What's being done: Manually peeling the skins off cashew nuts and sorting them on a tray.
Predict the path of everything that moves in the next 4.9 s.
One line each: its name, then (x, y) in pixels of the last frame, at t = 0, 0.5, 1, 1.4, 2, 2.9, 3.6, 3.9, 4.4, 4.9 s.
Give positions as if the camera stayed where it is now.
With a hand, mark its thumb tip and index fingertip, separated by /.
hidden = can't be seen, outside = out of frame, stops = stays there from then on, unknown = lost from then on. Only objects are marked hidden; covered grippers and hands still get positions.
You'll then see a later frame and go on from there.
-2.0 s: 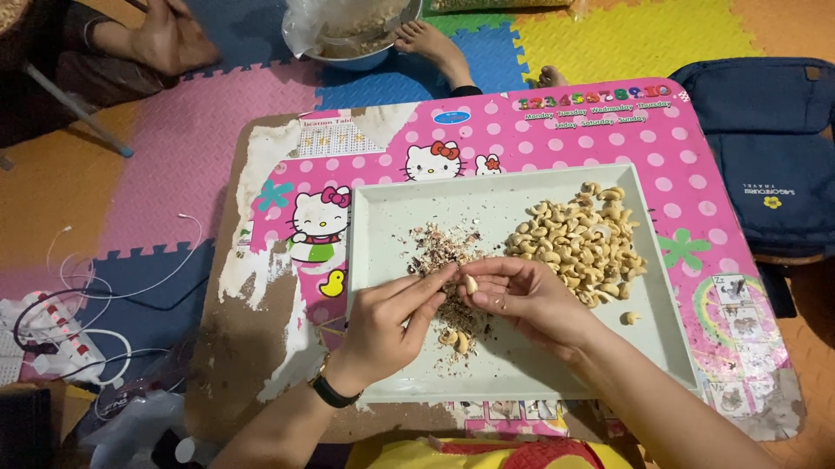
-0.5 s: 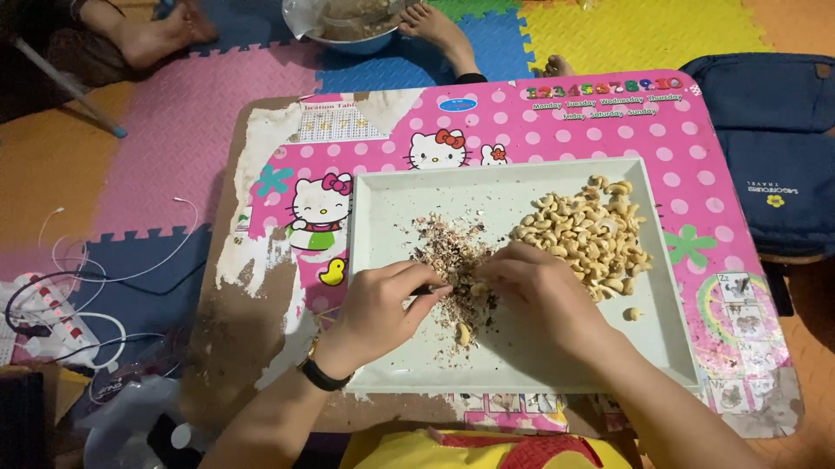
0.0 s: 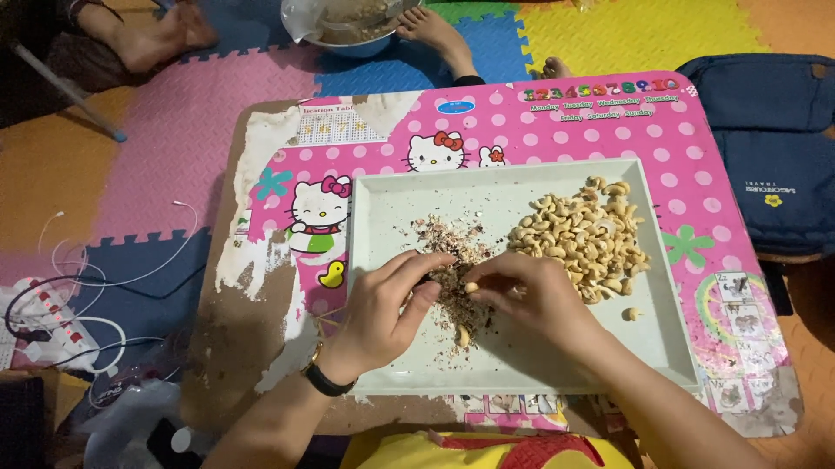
small black-handled peeling knife: (412, 292) (404, 305) (407, 305) (414, 327) (416, 283) (404, 301) stops
whole cashew nut: (471, 287) (472, 291) (499, 275) hidden hidden hidden hidden hidden hidden hidden
whole cashew nut: (463, 336) (463, 336) (463, 336) (460, 344) (458, 297) (473, 285) stops
left hand: (443, 285)/(454, 264) (450, 305)/(473, 264) (446, 308)/(464, 280) (456, 344)/(458, 335) (454, 301)/(442, 276) (454, 294)/(481, 259) (442, 284)/(476, 259) (451, 286)/(479, 259) stops
right hand: (477, 303)/(466, 286) (487, 293)/(471, 280) (512, 280)/(502, 269) (559, 250)/(556, 232) (464, 312)/(455, 289) (485, 285)/(472, 280) stops

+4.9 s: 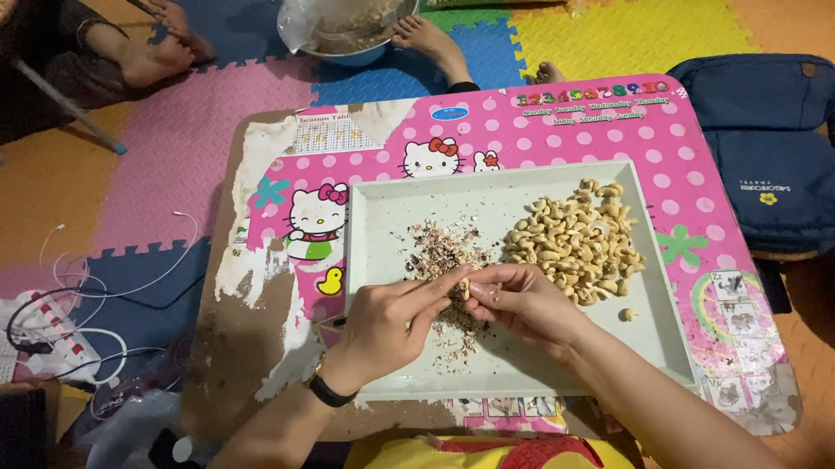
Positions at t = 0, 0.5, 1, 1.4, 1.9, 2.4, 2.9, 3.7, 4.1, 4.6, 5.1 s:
small black-handled peeling knife: (398, 306) (394, 302) (402, 310) (402, 312) (402, 306) (394, 302) (392, 303) (405, 312) (407, 302) (414, 304) (417, 307)
small cashew piece: hidden hidden hidden hidden hidden hidden hidden (457, 289) (452, 288) (448, 295) (446, 304)
left hand: (442, 292)/(470, 265) (438, 285)/(466, 264) (442, 297)/(467, 276) (436, 294)/(460, 264) (441, 298)/(465, 266) (436, 293)/(458, 259) (436, 294)/(460, 260) (442, 305)/(462, 264) (448, 300)/(443, 295) (444, 307)/(443, 301) (446, 313)/(438, 320)
right hand: (476, 287)/(465, 282) (477, 287)/(463, 285) (472, 293)/(459, 285) (472, 301)/(465, 280) (478, 288)/(462, 274) (544, 244)/(540, 223) (466, 278)/(463, 267) (473, 289)/(457, 273) (462, 301)/(453, 281) (454, 303)/(451, 292) (449, 315)/(449, 302)

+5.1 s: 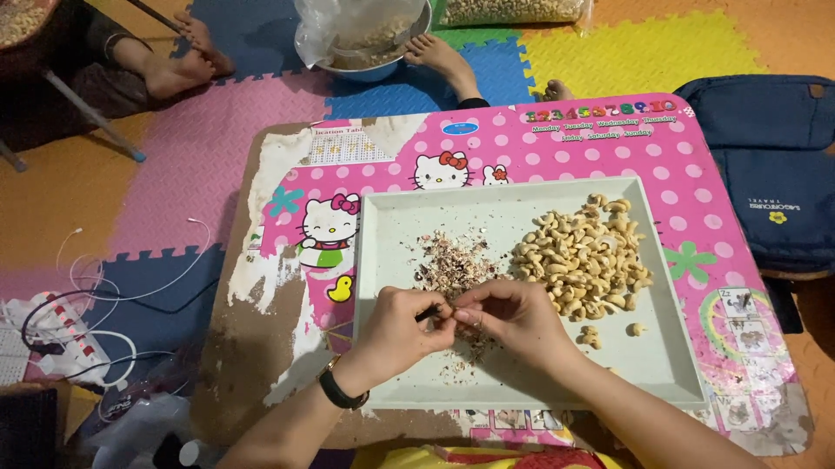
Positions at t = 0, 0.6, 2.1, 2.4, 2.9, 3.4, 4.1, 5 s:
small black-handled peeling knife: (425, 313) (403, 299) (408, 306) stops
small cashew piece: (454, 310) (479, 277) (475, 282) (477, 282) (475, 279) (473, 282) stops
left hand: (453, 319)/(446, 326) (427, 277)/(437, 290) (436, 298)/(471, 270) (434, 299)/(477, 273) (456, 294)/(480, 278) (456, 297)/(477, 267) (445, 288)/(472, 267) (446, 287)/(468, 268)
right hand: (456, 321)/(456, 308) (488, 287)/(480, 272) (484, 290)/(475, 279) (484, 288)/(475, 277) (482, 282)/(474, 273) (480, 287)/(474, 276) (481, 283)/(472, 276) (476, 295)/(469, 281)

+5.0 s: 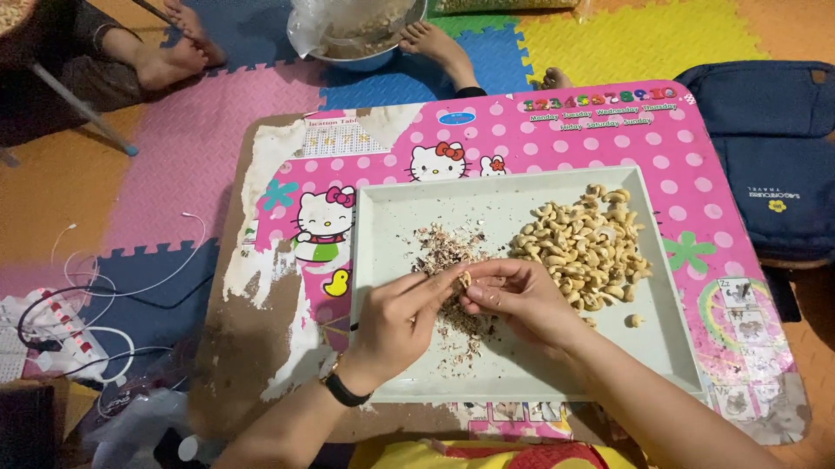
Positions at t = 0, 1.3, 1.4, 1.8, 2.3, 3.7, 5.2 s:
small black-handled peeling knife: (407, 307) (398, 302) (398, 302) (398, 302) (404, 309) (403, 306) (376, 288)
left hand: (443, 283)/(465, 263) (439, 285)/(464, 263) (438, 282)/(464, 262) (434, 281)/(462, 260) (446, 290)/(457, 267) (451, 296)/(475, 268) (399, 271)/(413, 245)
right hand: (473, 291)/(466, 277) (473, 293)/(471, 276) (474, 292)/(471, 278) (471, 296)/(465, 280) (470, 301)/(465, 276) (479, 296)/(467, 281) (440, 276)/(429, 275)

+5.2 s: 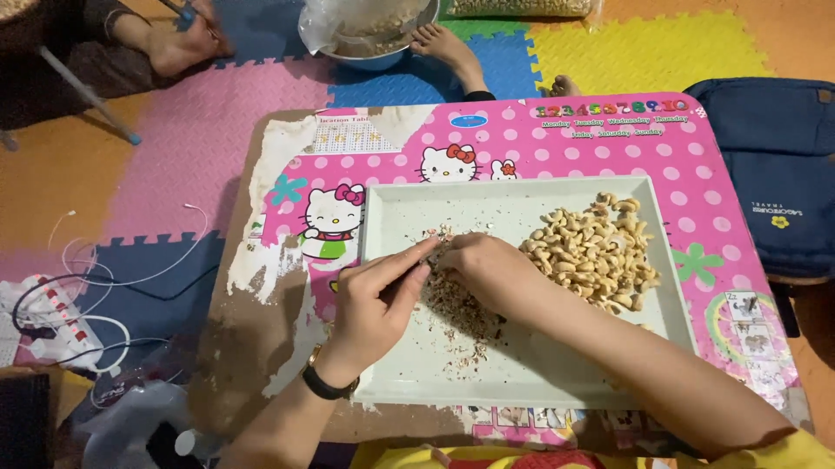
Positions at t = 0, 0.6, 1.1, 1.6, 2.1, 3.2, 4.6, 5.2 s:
small black-handled peeling knife: (395, 283) (404, 307) (414, 302) (407, 298) (407, 295) (436, 293) (418, 285) (416, 284)
small cashew piece: hidden (465, 277) (473, 281) (474, 279) (468, 279) (455, 291) (454, 289) (452, 296)
left hand: (419, 266)/(434, 241) (439, 287)/(460, 265) (454, 290)/(476, 265) (447, 283)/(475, 264) (441, 281)/(470, 263) (447, 291)/(449, 287) (444, 289)/(446, 292) (448, 294)/(444, 294)
right hand: (454, 274)/(443, 272) (478, 278)/(465, 273) (484, 287)/(475, 275) (481, 281)/(474, 277) (475, 279)/(467, 274) (460, 305)/(460, 285) (462, 298)/(459, 281) (467, 305)/(463, 295)

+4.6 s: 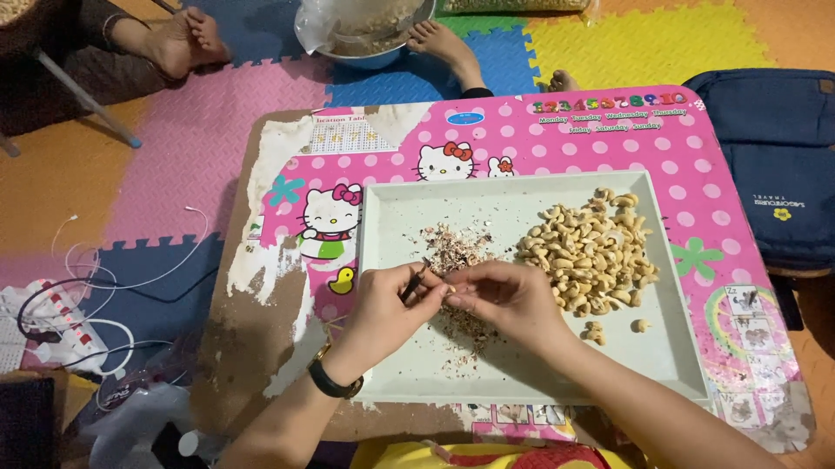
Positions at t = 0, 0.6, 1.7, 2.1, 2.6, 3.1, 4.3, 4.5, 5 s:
small black-handled peeling knife: (411, 287) (409, 286) (405, 301) (404, 300) (407, 300) (418, 296) (407, 301) (410, 302) (401, 302)
small cashew piece: (447, 290) (445, 298) (468, 275) (468, 280) (468, 279) (463, 283) (462, 282) (465, 277) (467, 274)
left hand: (437, 290)/(440, 294) (441, 295)/(437, 295) (440, 287)/(468, 267) (433, 287)/(468, 274) (429, 295)/(454, 261) (441, 291)/(441, 274) (439, 289)/(459, 272) (439, 292)/(460, 269) (440, 290)/(464, 276)
right hand: (456, 299)/(452, 282) (461, 306)/(457, 296) (478, 276)/(473, 268) (478, 276)/(473, 272) (479, 281)/(467, 271) (477, 288)/(461, 254) (467, 297)/(464, 253) (468, 293)/(468, 249) (469, 291)/(473, 244)

